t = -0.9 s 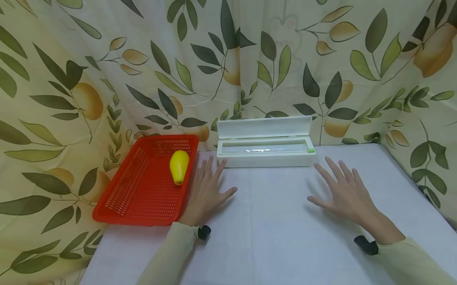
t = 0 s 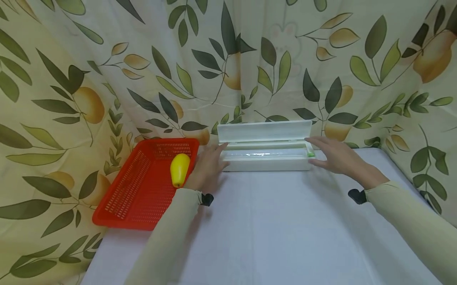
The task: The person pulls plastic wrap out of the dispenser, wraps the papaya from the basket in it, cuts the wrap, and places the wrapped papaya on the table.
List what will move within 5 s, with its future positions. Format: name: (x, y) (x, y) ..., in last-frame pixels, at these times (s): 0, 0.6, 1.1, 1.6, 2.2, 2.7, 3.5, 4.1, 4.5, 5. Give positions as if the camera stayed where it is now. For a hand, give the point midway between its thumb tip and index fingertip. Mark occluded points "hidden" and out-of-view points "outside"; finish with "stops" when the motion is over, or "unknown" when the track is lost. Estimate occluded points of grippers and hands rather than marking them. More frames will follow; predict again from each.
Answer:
clear plastic wrap sheet: (264, 154) (264, 154) (264, 154) (263, 153) (265, 153) (265, 153) (265, 149) (265, 141) (265, 139) (265, 135)
left hand: (237, 153) (235, 156) (235, 156) (234, 153) (236, 155) (235, 153) (231, 140) (229, 132) (227, 126) (225, 120)
right hand: (315, 151) (311, 151) (309, 154) (310, 149) (311, 148) (312, 147) (317, 137) (319, 126) (321, 120) (326, 111)

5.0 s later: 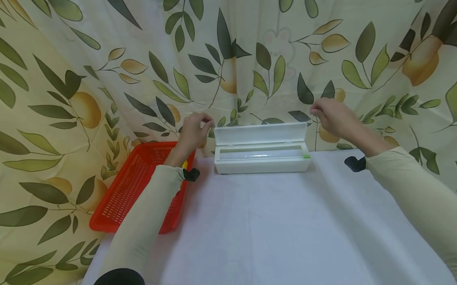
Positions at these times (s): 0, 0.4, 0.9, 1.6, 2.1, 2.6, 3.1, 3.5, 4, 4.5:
clear plastic wrap sheet: (261, 137) (262, 134) (263, 132) (266, 136) (268, 145) (268, 161) (268, 181) (267, 192) (267, 201) (264, 201)
left hand: (222, 123) (220, 116) (217, 113) (211, 123) (206, 138) (206, 165) (210, 198) (219, 225) (223, 241) (225, 244)
right hand: (320, 113) (323, 106) (330, 103) (345, 115) (352, 129) (358, 166) (350, 210) (341, 235) (337, 246) (322, 246)

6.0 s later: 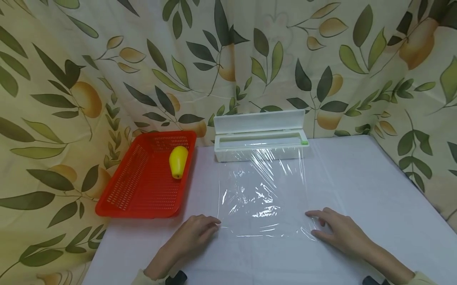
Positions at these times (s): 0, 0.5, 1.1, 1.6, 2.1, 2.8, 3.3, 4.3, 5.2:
yellow papaya: (179, 161) (179, 161) (179, 161) (179, 161) (179, 162) (179, 162) (172, 144) (215, 135) (266, 180)
left hand: (227, 227) (225, 220) (199, 167) (184, 147) (186, 149) (189, 153) (182, 137) (227, 134) (276, 180)

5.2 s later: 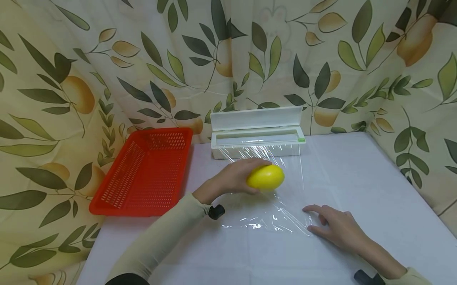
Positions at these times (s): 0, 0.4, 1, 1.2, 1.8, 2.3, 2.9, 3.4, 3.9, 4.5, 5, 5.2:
yellow papaya: (264, 177) (267, 187) (267, 190) (267, 190) (266, 191) (266, 190) stops
clear plastic wrap sheet: (261, 192) (261, 192) (261, 192) (261, 192) (261, 192) (264, 190) (264, 190) (263, 191) (263, 191) (263, 181) (263, 178) (264, 177)
left hand: (273, 177) (276, 187) (276, 190) (276, 190) (276, 190) (275, 190) (238, 219) (228, 225) (227, 223) (228, 203) (229, 191) (230, 186)
right hand: (313, 220) (312, 220) (312, 220) (312, 220) (311, 219) (315, 226) (314, 231) (321, 232) (321, 231) (326, 208) (324, 195) (321, 189)

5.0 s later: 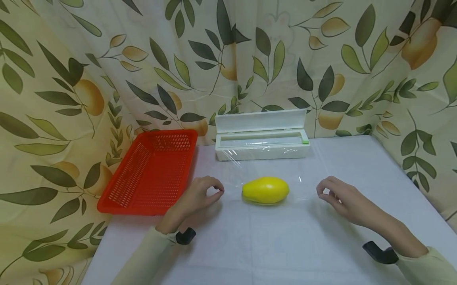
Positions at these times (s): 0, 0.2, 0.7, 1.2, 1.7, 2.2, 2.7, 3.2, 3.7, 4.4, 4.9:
left hand: (232, 192) (233, 187) (232, 179) (233, 174) (234, 176) (236, 181) (236, 181) (235, 180) (233, 176) (255, 186) (263, 189)
right hand: (327, 197) (324, 191) (321, 184) (321, 179) (318, 178) (315, 181) (315, 182) (315, 180) (311, 181) (294, 188) (288, 188)

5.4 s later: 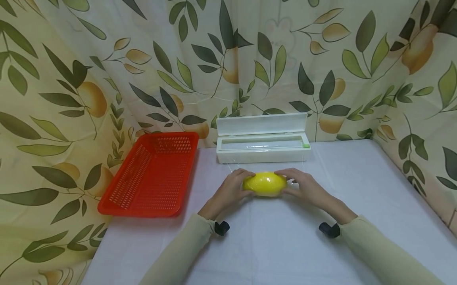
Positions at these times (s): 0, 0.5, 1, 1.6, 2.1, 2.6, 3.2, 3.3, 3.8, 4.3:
yellow papaya: (266, 184) (265, 179) (265, 178) (265, 175) (265, 172) (264, 167) stops
clear plastic wrap sheet: (265, 175) (265, 171) (265, 170) (264, 169) (265, 167) stops
left hand: (263, 184) (263, 176) (264, 176) (266, 175) (265, 173) (264, 167) stops
right hand: (286, 182) (285, 175) (285, 173) (284, 175) (284, 170) (282, 164) (282, 161) (282, 162) (289, 158) (304, 146)

